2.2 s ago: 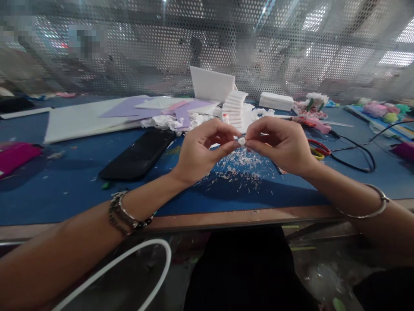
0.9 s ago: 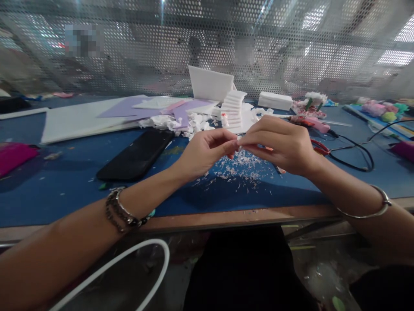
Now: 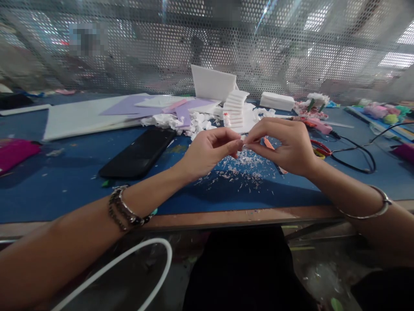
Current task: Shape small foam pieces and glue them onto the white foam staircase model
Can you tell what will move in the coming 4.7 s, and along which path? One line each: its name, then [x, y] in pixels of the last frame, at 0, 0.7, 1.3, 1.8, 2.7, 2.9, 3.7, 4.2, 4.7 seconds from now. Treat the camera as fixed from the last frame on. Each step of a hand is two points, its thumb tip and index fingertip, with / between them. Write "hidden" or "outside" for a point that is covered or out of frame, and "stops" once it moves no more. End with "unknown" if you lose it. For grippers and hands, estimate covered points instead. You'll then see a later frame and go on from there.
left hand: [245, 144]/[241, 146] [246, 143]/[243, 141] [247, 148]/[240, 152] [243, 148]/[240, 154] [244, 150]/[240, 151] [245, 152]/[241, 154] [247, 150]/[247, 151] [245, 146]/[246, 149] [245, 144]/[245, 144]
right hand: [250, 146]/[247, 147] [247, 144]/[249, 142] [253, 151]/[241, 152] [253, 148]/[247, 148] [248, 147]/[250, 147] [248, 153]/[251, 151] [247, 151]/[251, 146] [250, 147]/[249, 137] [249, 146]/[251, 141]

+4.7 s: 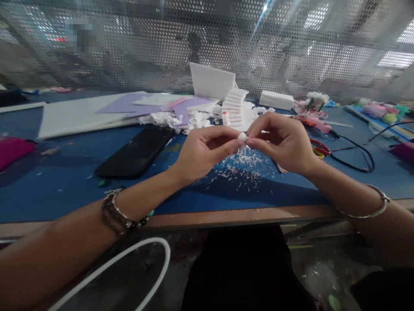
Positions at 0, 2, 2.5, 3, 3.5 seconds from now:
small white foam piece: [243, 137] [241, 140] [245, 147] [237, 137] [232, 128]
pink hot glue gun: [317, 124] [317, 124] [317, 124] [316, 109] [292, 74]
left hand: [244, 143]/[244, 142] [244, 147]/[240, 140] [243, 154]/[244, 147] [233, 142]/[234, 138] [230, 137]/[230, 129]
right hand: [248, 145]/[250, 140] [274, 112]/[274, 115] [319, 120]/[326, 119] [317, 108]/[317, 107] [287, 104]/[302, 95]

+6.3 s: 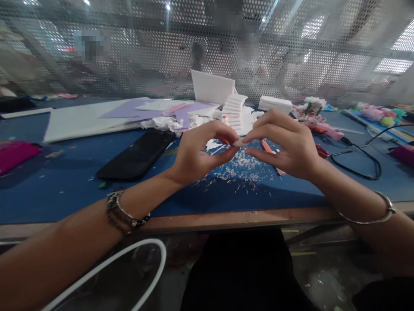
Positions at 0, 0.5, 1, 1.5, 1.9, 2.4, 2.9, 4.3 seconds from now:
left hand: [238, 151]/[239, 142] [239, 153]/[240, 144] [241, 153]/[244, 149] [241, 154]/[242, 151] [240, 152]/[239, 145] [239, 150]/[240, 143] [239, 151]/[240, 145] [245, 151]/[236, 160]

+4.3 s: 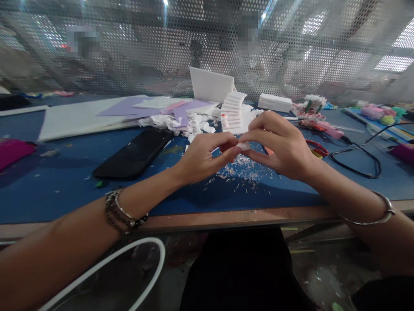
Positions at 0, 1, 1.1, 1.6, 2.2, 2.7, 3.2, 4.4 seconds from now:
right hand: [245, 150]/[239, 144] [246, 148]/[241, 148] [248, 144]/[243, 149] [245, 150]/[242, 149] [245, 151]/[240, 147] [245, 150]/[240, 143] [246, 151]/[243, 151] [248, 142]/[246, 143]

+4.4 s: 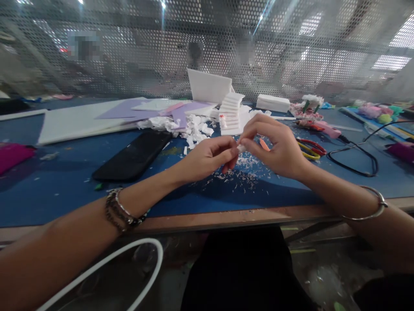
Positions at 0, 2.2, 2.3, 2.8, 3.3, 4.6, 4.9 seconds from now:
small white foam piece: [241, 148] [220, 123] [220, 121] [221, 121] [223, 127] [234, 146] [236, 148]
scissors with yellow and red handles: [308, 149] [293, 112] [285, 112] [252, 145] [251, 148] [288, 142] [290, 142]
left hand: [239, 151]/[233, 162] [222, 125]/[225, 139] [221, 124]/[223, 137] [223, 125]/[226, 137] [227, 129]/[229, 144] [235, 146]/[226, 161] [240, 150]/[227, 175]
right hand: [244, 142]/[243, 143] [287, 120]/[294, 126] [277, 120]/[282, 126] [243, 163]/[254, 148] [241, 162]/[258, 153] [279, 132]/[282, 128] [242, 163]/[233, 149]

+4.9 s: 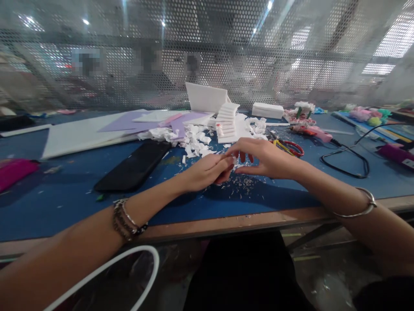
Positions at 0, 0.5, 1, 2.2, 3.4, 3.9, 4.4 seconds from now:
small white foam piece: [231, 156] [234, 159] [234, 177] [237, 179] stops
orange pen: [266, 162] [266, 162] [267, 162] [268, 153] [261, 147] stops
left hand: [235, 158]/[223, 182] [238, 161]/[235, 157] [237, 177]/[234, 176] [237, 182]/[239, 179] [238, 183]/[236, 182] stops
right hand: [237, 170]/[228, 157] [238, 163]/[238, 160] [256, 153]/[254, 148] [262, 151]/[258, 150] [236, 169]/[245, 166] [240, 167]/[247, 165] [240, 167]/[247, 166]

